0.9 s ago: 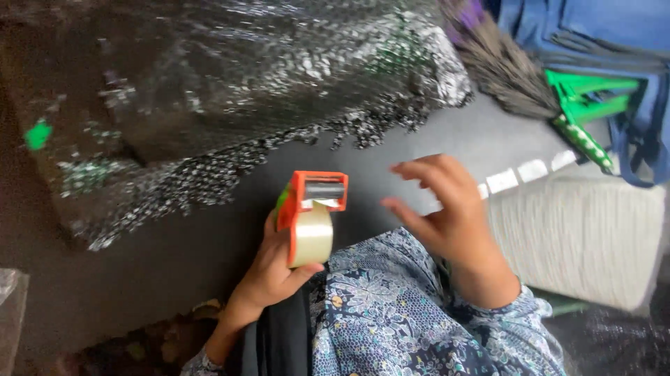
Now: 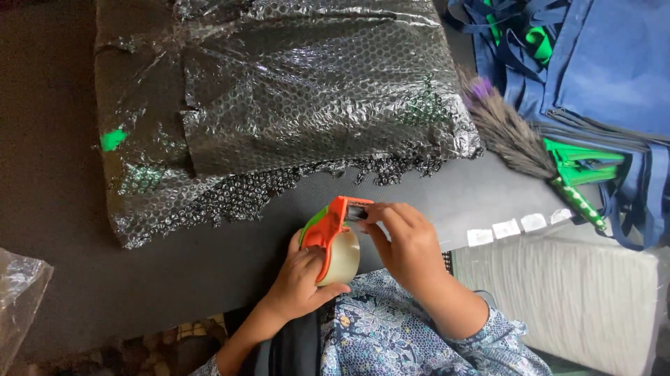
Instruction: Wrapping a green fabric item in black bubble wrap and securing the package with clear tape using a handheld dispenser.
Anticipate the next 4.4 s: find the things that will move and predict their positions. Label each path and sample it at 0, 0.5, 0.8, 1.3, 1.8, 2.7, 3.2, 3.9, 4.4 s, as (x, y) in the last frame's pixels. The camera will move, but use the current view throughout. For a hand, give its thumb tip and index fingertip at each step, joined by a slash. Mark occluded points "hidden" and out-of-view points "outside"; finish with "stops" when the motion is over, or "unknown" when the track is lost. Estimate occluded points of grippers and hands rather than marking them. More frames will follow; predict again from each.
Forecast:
orange tape dispenser with clear tape roll: (335, 240) (335, 242) (342, 254) (345, 252) (346, 254) (336, 253) stops
strip of clear tape: hidden hidden hidden (410, 244) (385, 217) (381, 239) (463, 244) (450, 252) (441, 248)
left hand: (351, 289)/(332, 265) (343, 288)/(323, 278) (350, 309)/(338, 282) (350, 297)/(326, 285) (340, 293)/(330, 281) (328, 288)/(326, 274) (325, 290)/(326, 269) (324, 291)/(324, 269) (328, 289)/(326, 277)
right hand: (365, 222)/(369, 224) (360, 245)/(377, 236) (383, 252)/(402, 257) (427, 236)/(453, 242) (386, 193)/(411, 195) (386, 232)/(390, 230) (467, 244)/(475, 246) (450, 246)/(468, 227) (448, 245)/(477, 231)

